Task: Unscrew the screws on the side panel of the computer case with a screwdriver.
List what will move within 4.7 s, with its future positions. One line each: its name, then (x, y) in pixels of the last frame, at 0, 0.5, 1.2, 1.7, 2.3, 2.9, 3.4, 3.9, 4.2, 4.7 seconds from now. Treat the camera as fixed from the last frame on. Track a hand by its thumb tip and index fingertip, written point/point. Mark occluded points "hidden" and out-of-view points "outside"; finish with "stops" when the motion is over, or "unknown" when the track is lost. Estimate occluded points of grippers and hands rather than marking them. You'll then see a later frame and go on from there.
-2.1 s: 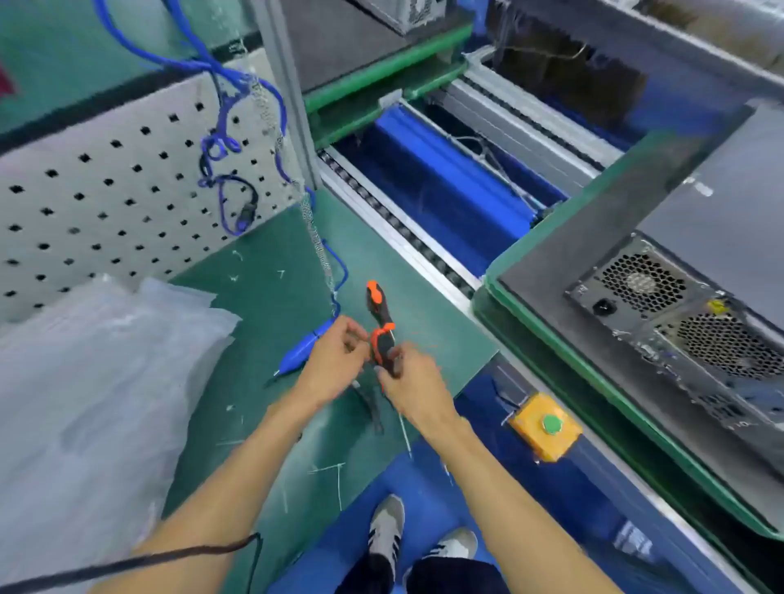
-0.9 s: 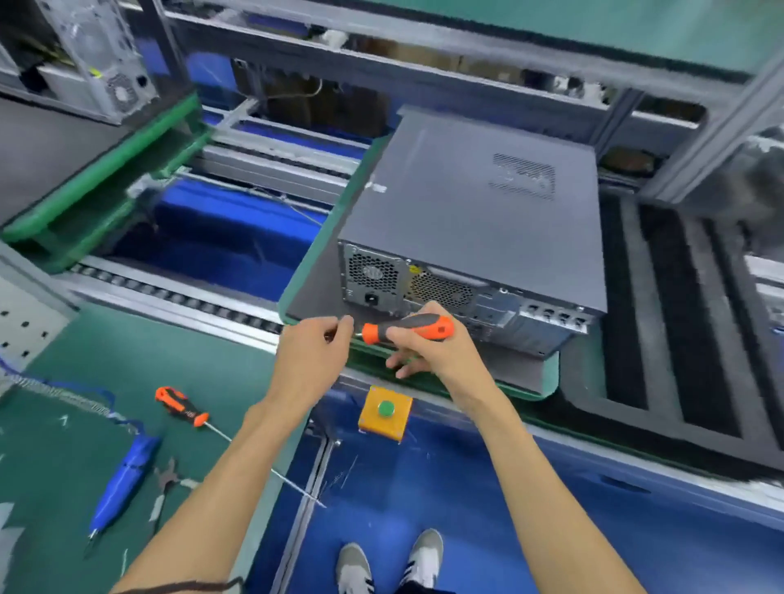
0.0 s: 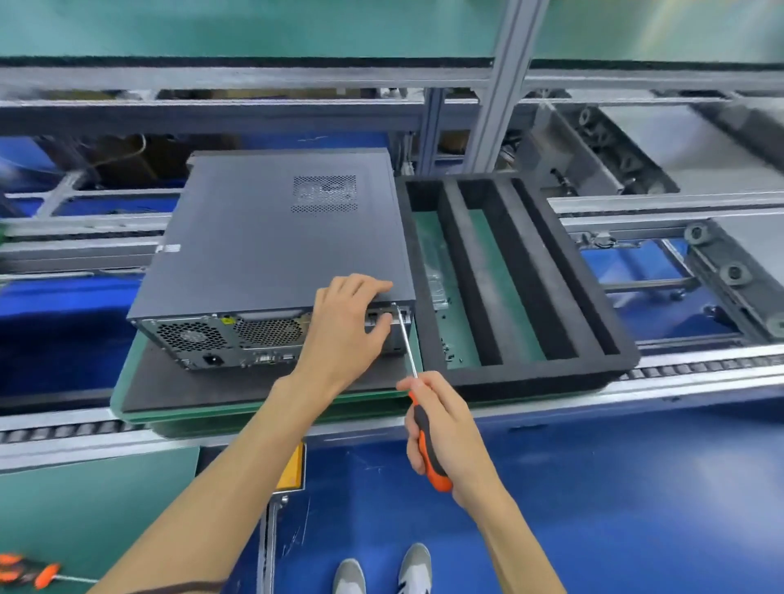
orange and black screwdriver: (418, 410) (409, 404) (404, 400) (412, 399) (398, 401) (403, 398) (408, 396) (407, 397) (396, 397) (405, 397)
left hand: (386, 314)/(389, 288) (389, 310)/(393, 293) (375, 323)/(396, 292) (369, 324)/(395, 290) (371, 327)/(395, 293) (368, 330)/(395, 294) (370, 326)/(396, 293) (411, 343)/(392, 353) (403, 348)/(417, 369) (402, 340)/(417, 349)
right hand: (411, 382)/(395, 394) (400, 378)/(384, 387) (399, 374)/(387, 391) (398, 383)/(395, 362) (397, 367)/(383, 404) (395, 375)/(377, 401) (414, 376)/(387, 402) (412, 381)/(379, 398) (395, 366)/(367, 393) (404, 371)/(374, 393)

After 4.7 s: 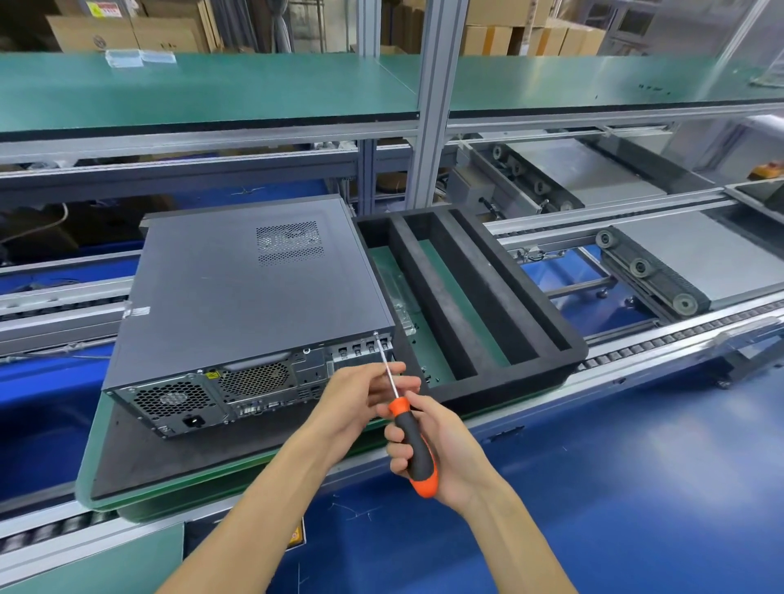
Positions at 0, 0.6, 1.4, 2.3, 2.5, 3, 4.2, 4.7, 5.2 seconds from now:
orange and black screwdriver: (403, 416) (394, 421) (416, 437) (486, 398) (495, 390) (440, 376) (214, 480) stops
left hand: (390, 363)/(404, 370) (390, 362)/(396, 368) (382, 334)/(388, 337) (451, 362)/(451, 367) (456, 332)/(459, 348) (416, 316)/(432, 315) (205, 382)/(217, 379) stops
right hand: (399, 391)/(374, 417) (392, 397)/(365, 414) (407, 420)/(393, 450) (478, 386)/(471, 406) (488, 379)/(478, 397) (432, 364)/(431, 389) (200, 465)/(192, 501) (199, 463)/(189, 501) (196, 453)/(183, 493)

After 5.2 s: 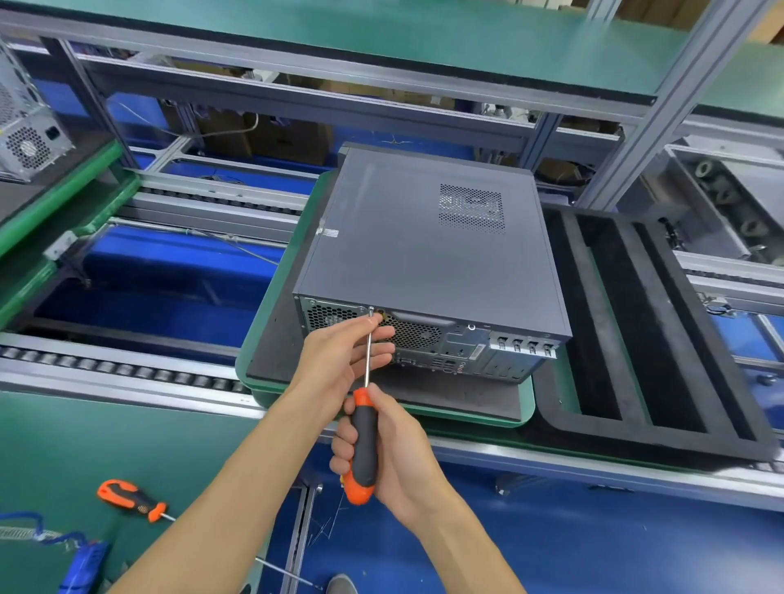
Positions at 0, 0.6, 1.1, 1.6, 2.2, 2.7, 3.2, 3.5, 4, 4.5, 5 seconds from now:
orange and black screwdriver: (364, 408) (364, 407) (360, 404) (364, 401) (354, 405) (348, 403) (351, 402) (354, 407) (360, 400) (352, 404) (356, 405)
left hand: (378, 320)/(383, 318) (342, 291)/(371, 320) (349, 294)/(363, 334) (348, 294)/(366, 332) (346, 296)/(347, 339) (323, 270)/(309, 276) (320, 270)/(318, 267) (320, 268)/(320, 269) (318, 270)/(315, 280) stops
right hand: (361, 383)/(345, 414) (366, 385)/(331, 412) (354, 388)/(331, 408) (367, 379)/(344, 405) (356, 388)/(335, 418) (352, 386)/(324, 402) (357, 389)/(329, 408) (356, 394)/(324, 418) (361, 385)/(342, 424) (356, 381)/(333, 426) (339, 388)/(343, 408)

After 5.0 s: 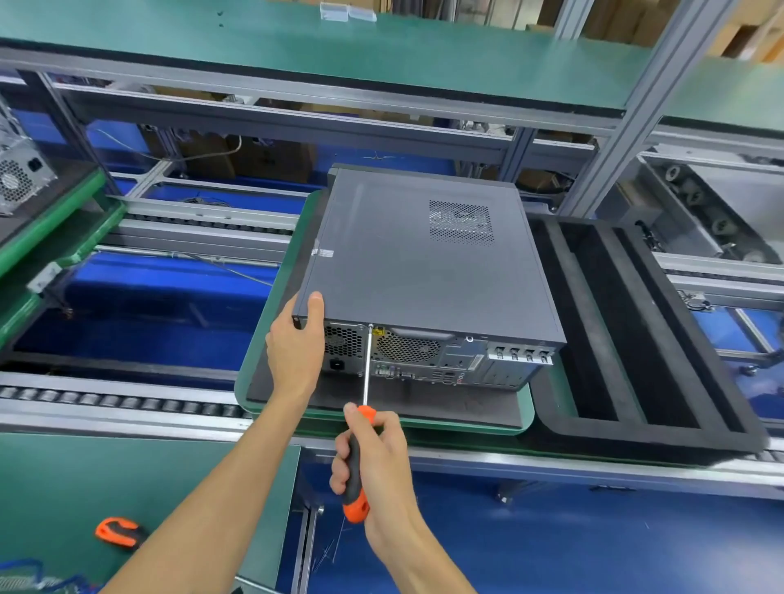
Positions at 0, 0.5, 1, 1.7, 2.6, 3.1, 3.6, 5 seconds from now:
orange and black screwdriver: (363, 424) (361, 425) (360, 426) (357, 426) (352, 428) (352, 427) (406, 452) (594, 399)
small metal screw: (370, 326) (371, 327) (371, 329) (371, 330) (370, 329) (370, 329) (391, 337) hidden
left hand: (317, 292)/(312, 302) (336, 337)/(354, 360) (372, 335)/(382, 342) (379, 337)/(383, 353) (373, 341)/(383, 349) (371, 321)/(380, 339) (386, 337)/(398, 345) (585, 356)/(559, 349)
right hand: (345, 407)/(350, 427) (351, 409)/(341, 431) (355, 410)/(335, 424) (354, 413)/(328, 426) (345, 416)/(320, 415) (344, 415)/(333, 410) (391, 426)/(395, 430) (580, 392)/(580, 386)

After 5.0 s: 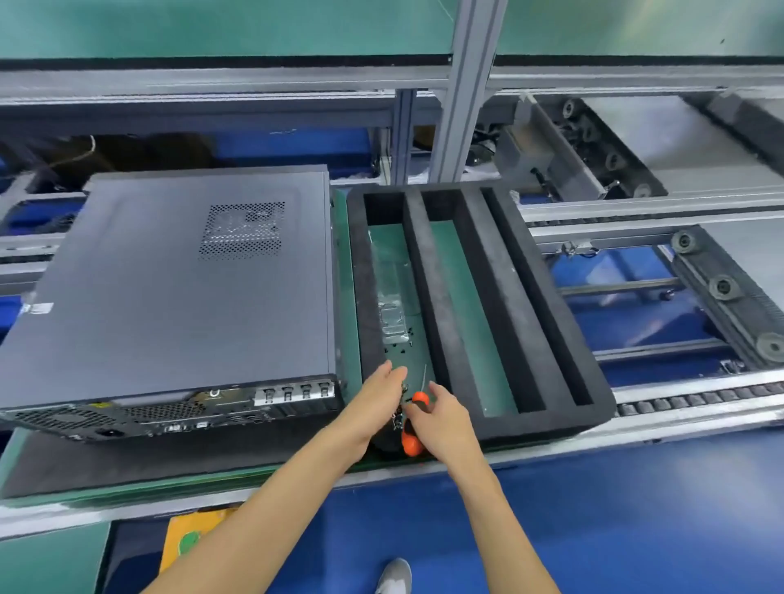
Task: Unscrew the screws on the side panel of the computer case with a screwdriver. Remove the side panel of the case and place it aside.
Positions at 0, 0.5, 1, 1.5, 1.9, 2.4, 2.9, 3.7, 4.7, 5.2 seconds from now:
orange and black screwdriver: (418, 410) (400, 405) stops
grey computer side panel: (184, 279) (184, 279) (184, 279) (179, 276) (180, 282) (160, 288) (142, 229) (526, 225) (592, 242) (599, 260)
left hand: (401, 366)/(389, 355) (381, 383)/(378, 371) (219, 403)/(246, 410) (147, 380)/(158, 395) (141, 397)/(147, 408) (86, 374)/(100, 364) (60, 349)/(15, 347) (593, 294)/(580, 278) (506, 289)/(524, 291) (500, 311)/(515, 312)
right hand: (406, 403)/(417, 391) (389, 398)/(402, 393) (316, 415)/(294, 424) (215, 393)/(156, 419) (184, 430)/(152, 420) (210, 366)/(197, 366) (193, 395)/(186, 288) (556, 295)/(570, 266) (604, 306)/(607, 309) (609, 324)/(611, 322)

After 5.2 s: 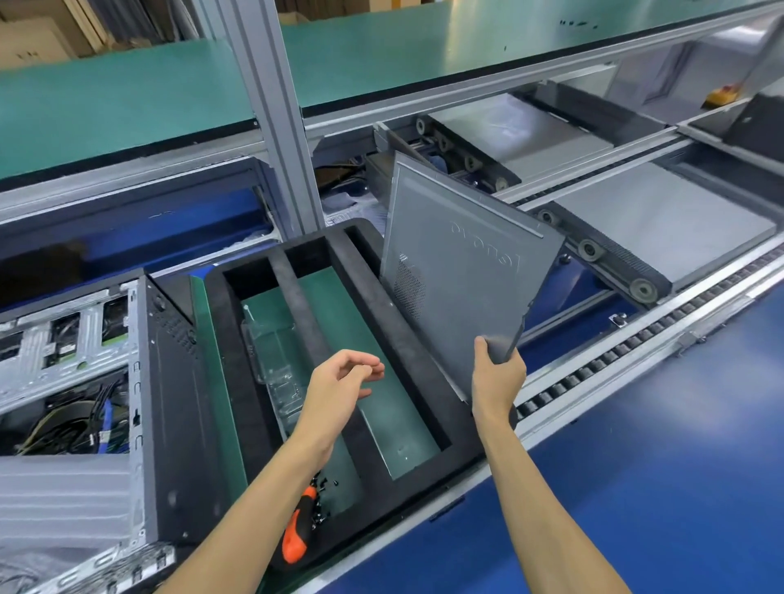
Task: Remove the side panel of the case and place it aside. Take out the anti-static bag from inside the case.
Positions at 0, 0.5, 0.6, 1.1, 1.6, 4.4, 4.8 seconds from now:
translucent anti-static bag: (67, 500) (67, 500) (67, 500) (67, 500) (37, 468) outside hidden
left hand: (364, 371)/(379, 367) (348, 377)/(364, 368) (339, 379)/(357, 370) (88, 435)/(105, 412) outside unknown
right hand: (481, 338)/(484, 335) (530, 325)/(546, 323) (510, 321)/(511, 321) (147, 390)/(122, 391) outside outside unknown

